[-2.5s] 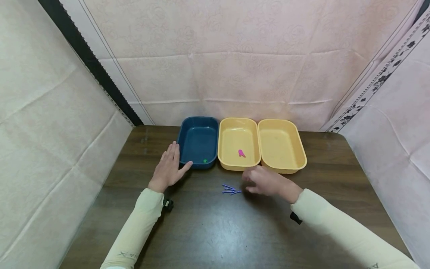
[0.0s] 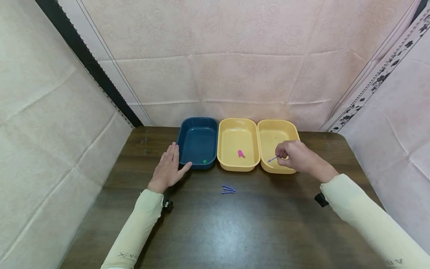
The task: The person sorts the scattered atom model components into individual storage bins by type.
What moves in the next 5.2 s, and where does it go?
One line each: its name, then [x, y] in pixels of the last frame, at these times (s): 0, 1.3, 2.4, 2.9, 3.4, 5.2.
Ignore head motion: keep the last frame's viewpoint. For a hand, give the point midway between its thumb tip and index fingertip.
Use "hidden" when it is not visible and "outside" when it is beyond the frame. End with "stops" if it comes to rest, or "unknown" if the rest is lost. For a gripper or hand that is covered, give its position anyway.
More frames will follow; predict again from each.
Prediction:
blue bond stick: [228, 193] [228, 193] [228, 193] [228, 193] [227, 193] [254, 174]
right hand: [277, 159] [276, 156] [241, 189] [233, 196] [231, 196] [259, 178]

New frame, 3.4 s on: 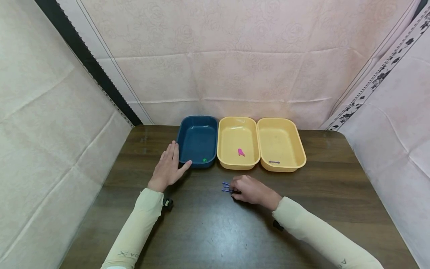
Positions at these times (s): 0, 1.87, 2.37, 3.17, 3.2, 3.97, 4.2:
blue bond stick: [227, 191] [254, 173] [271, 155] [271, 157] [271, 157] hidden hidden
right hand: [231, 194] [259, 177] [275, 159] [277, 147] [276, 148] [255, 168] [248, 176]

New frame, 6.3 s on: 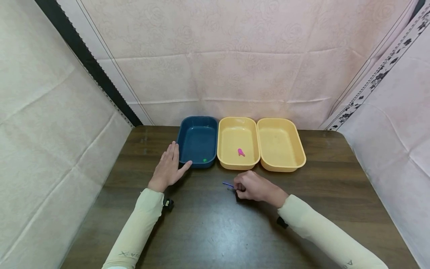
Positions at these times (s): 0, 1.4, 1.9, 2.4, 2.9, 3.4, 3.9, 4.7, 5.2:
blue bond stick: [232, 189] [276, 159] [283, 152] [275, 163] stops
right hand: [236, 192] [280, 164] [285, 156] [279, 154] [262, 161] [247, 174] [236, 181] [231, 187] [231, 190]

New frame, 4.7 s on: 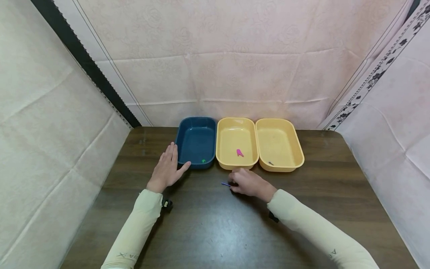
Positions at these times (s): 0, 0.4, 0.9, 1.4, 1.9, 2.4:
blue bond stick: [226, 185] [227, 187] [230, 184] [240, 178] [253, 168] [265, 157]
right hand: [229, 187] [230, 190] [234, 187] [244, 181] [257, 171] [271, 160]

